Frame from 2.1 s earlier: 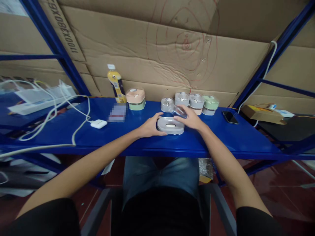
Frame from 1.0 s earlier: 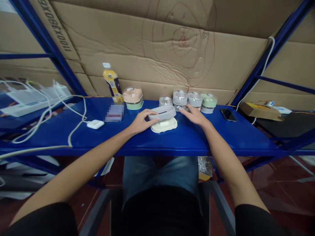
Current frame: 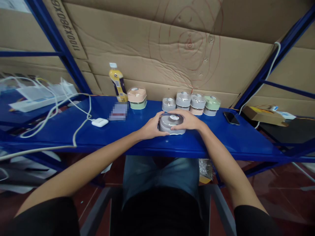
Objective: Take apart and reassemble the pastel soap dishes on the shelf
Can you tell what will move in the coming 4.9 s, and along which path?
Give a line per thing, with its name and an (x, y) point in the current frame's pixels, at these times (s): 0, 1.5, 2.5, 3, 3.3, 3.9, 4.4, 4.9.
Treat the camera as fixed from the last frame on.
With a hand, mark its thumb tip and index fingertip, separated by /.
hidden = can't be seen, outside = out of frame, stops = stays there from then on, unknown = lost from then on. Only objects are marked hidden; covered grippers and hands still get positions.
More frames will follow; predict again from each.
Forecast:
gray slotted soap dish tray: (172, 127) (171, 98) stops
clear soap dish lid: (172, 119) (171, 95) stops
pink slotted soap dish tray: (137, 96) (137, 96) (163, 107) (170, 126) (171, 124) (156, 112) (162, 111) (171, 125)
clear soap dish lid: (136, 91) (136, 91) (162, 102) (171, 118) (193, 110) (192, 118) (193, 115) (172, 119)
left hand: (169, 135)/(166, 112) (176, 97)/(164, 93) (161, 115)/(155, 95) (169, 134)/(169, 110) (168, 131)/(173, 124) (156, 118)/(154, 114) (160, 120)/(160, 109) (169, 134)/(167, 110)
right hand: (171, 130)/(165, 114) (221, 99)/(217, 101) (185, 108)/(188, 101) (169, 124)/(170, 110) (186, 112)/(188, 109) (187, 125)/(190, 114) (190, 122)/(192, 112) (171, 129)/(166, 113)

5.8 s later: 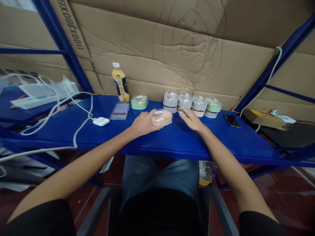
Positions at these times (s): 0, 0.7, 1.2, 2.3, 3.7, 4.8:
pink slotted soap dish tray: (162, 119) (159, 105) stops
clear soap dish lid: (161, 115) (157, 100) stops
green soap dish: (139, 103) (139, 103) (145, 102) (175, 127) (175, 125) (167, 110)
clear soap dish lid: (139, 98) (139, 98) (144, 98) (176, 121) (187, 114) (166, 105)
left hand: (163, 128)/(157, 112) (151, 104)/(149, 98) (149, 105)/(144, 98) (171, 134)/(171, 113) (171, 132)/(171, 114) (166, 116)/(159, 103)
right hand: (177, 116)/(175, 110) (180, 113)/(177, 117) (179, 113)/(177, 118) (170, 129)/(172, 115) (182, 121)/(181, 107) (193, 105)/(189, 102)

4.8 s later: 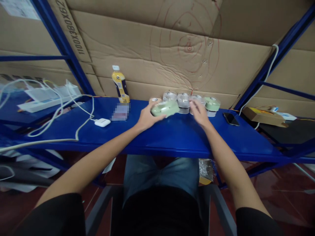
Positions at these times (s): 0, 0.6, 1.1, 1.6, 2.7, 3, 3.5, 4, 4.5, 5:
gray slotted soap dish tray: (170, 98) (170, 98) (161, 99) (154, 99) stops
clear soap dish lid: (170, 94) (170, 94) (161, 95) (154, 94) stops
pink slotted soap dish tray: (154, 102) (154, 102) (147, 107) (140, 106) stops
green soap dish: (165, 109) (157, 98) (147, 98) (140, 97) stops
clear soap dish lid: (164, 105) (156, 93) (146, 93) (139, 92) stops
gray lidded soap dish: (169, 109) (169, 109) (161, 108) (154, 107) stops
gray lidded soap dish: (184, 100) (184, 100) (175, 99) (168, 98) stops
gray lidded soap dish: (183, 110) (183, 110) (175, 110) (168, 109) stops
gray slotted soap dish tray: (198, 102) (198, 102) (189, 103) (183, 102) stops
clear soap dish lid: (198, 98) (198, 98) (189, 98) (183, 98) stops
pink slotted soap dish tray: (196, 112) (196, 112) (188, 112) (182, 111) stops
green slotted soap dish tray: (212, 105) (212, 105) (203, 104) (197, 102) (172, 122) (173, 125) (169, 118) (154, 114) (170, 117) (170, 123)
clear soap dish lid: (212, 100) (212, 101) (203, 99) (197, 98) (172, 118) (173, 119) (190, 118) (190, 120) (195, 111) (173, 118)
gray slotted soap dish tray: (211, 113) (209, 114) (202, 112) (193, 111) (195, 109) stops
left hand: (164, 115)/(158, 103) (158, 94)/(150, 93) (146, 94)/(142, 92) (139, 94)/(132, 92) (169, 129)/(169, 111) (171, 133)/(172, 112) (167, 123)/(167, 120) (154, 120)/(151, 116) (168, 125)/(167, 114) (171, 132)/(169, 110)
right hand: (190, 104)/(187, 101) (222, 98)/(215, 100) (209, 100)/(207, 102) (191, 107)/(205, 98) (176, 130)/(172, 112) (172, 128)/(171, 112) (190, 125)/(190, 115) (190, 129)/(189, 116) (189, 120)/(191, 108) (172, 127)/(168, 112)

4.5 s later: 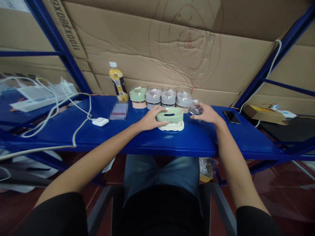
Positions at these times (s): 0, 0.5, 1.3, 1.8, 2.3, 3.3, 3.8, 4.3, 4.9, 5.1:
green slotted soap dish tray: (170, 115) (170, 122) (172, 124) (171, 125) (201, 123) (209, 108) stops
clear soap dish lid: (196, 109) (174, 116) (173, 119) (172, 120) (202, 119) (210, 104) stops
cream soap dish base: (171, 126) (171, 126) (175, 131) (176, 133) hidden hidden hidden hidden hidden hidden
gray slotted soap dish tray: (196, 107) (196, 107) (196, 107) (196, 107) (196, 107) (195, 109) (190, 122) (169, 124) (166, 115) (155, 111)
clear soap dish lid: (196, 103) (196, 103) (196, 103) (196, 103) (196, 103) (195, 104) (190, 117) (183, 113) (189, 119) (190, 119)
left hand: (168, 123)/(167, 113) (171, 131)/(169, 108) (172, 135)/(169, 106) (172, 135)/(168, 107) (172, 132)/(169, 110) (171, 131)/(170, 114) (172, 134)/(170, 111) (170, 131)/(171, 116) (165, 118)/(163, 118) (156, 114)/(153, 115)
right hand: (189, 118)/(191, 107) (172, 126)/(168, 110) (170, 129)/(166, 114) (169, 130)/(166, 115) (200, 126)/(206, 116) (192, 114)/(194, 104) (185, 124)/(191, 114) (180, 121)/(180, 108) (187, 127)/(188, 114) (188, 127)/(188, 115)

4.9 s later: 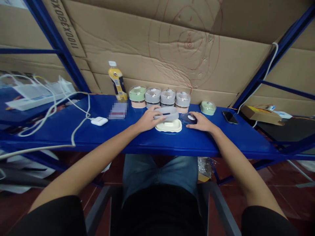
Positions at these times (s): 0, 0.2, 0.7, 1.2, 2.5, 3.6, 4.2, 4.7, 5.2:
gray slotted soap dish tray: (183, 100) (183, 100) (183, 100) (183, 100) (183, 100) (170, 121) (168, 122) (157, 112) (160, 110)
clear soap dish lid: (183, 96) (183, 96) (183, 96) (183, 96) (183, 96) (170, 116) (178, 111) (187, 117) (189, 116)
gray slotted soap dish tray: (166, 115) (155, 110) (162, 111) (170, 122) (195, 107) stops
clear soap dish lid: (188, 119) (189, 119) (191, 116) (170, 117) (195, 103) stops
left hand: (164, 118)/(163, 118) (156, 113)/(152, 115) (162, 119)/(158, 111) (170, 132)/(167, 108) (167, 127)/(166, 115) (164, 126)/(164, 108) (166, 130)/(168, 114) (157, 117)/(156, 115) (159, 117)/(157, 113)
right hand: (186, 126)/(187, 114) (187, 127)/(187, 115) (188, 123)/(190, 111) (169, 128)/(165, 112) unknown

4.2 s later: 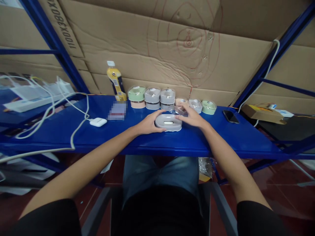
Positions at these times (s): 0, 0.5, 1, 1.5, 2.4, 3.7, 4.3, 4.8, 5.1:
gray slotted soap dish tray: (168, 123) (157, 112) (160, 110) (169, 123) (174, 124) (210, 102) stops
clear soap dish lid: (178, 111) (188, 117) (189, 116) (169, 117) (174, 120) (210, 97) stops
pink slotted soap dish tray: (182, 104) (182, 104) (182, 104) (182, 104) (182, 104) (181, 106) (185, 120) (168, 124) (169, 121)
clear soap dish lid: (182, 100) (182, 100) (182, 100) (182, 100) (182, 100) (182, 101) (183, 114) (170, 117) (185, 112)
left hand: (166, 130)/(168, 114) (157, 117)/(156, 115) (158, 117)/(157, 113) (168, 130)/(165, 109) (166, 130)/(164, 112) (166, 127)/(166, 114) (167, 129)/(165, 113) (167, 132)/(168, 111) (167, 128)/(169, 123)
right hand: (174, 119)/(174, 107) (186, 123)/(187, 113) (187, 122)/(188, 112) (169, 128)/(163, 111) (176, 135)/(173, 113) (182, 104)/(185, 97) (173, 118)/(183, 109) (169, 126)/(167, 111) (181, 118)/(182, 110)

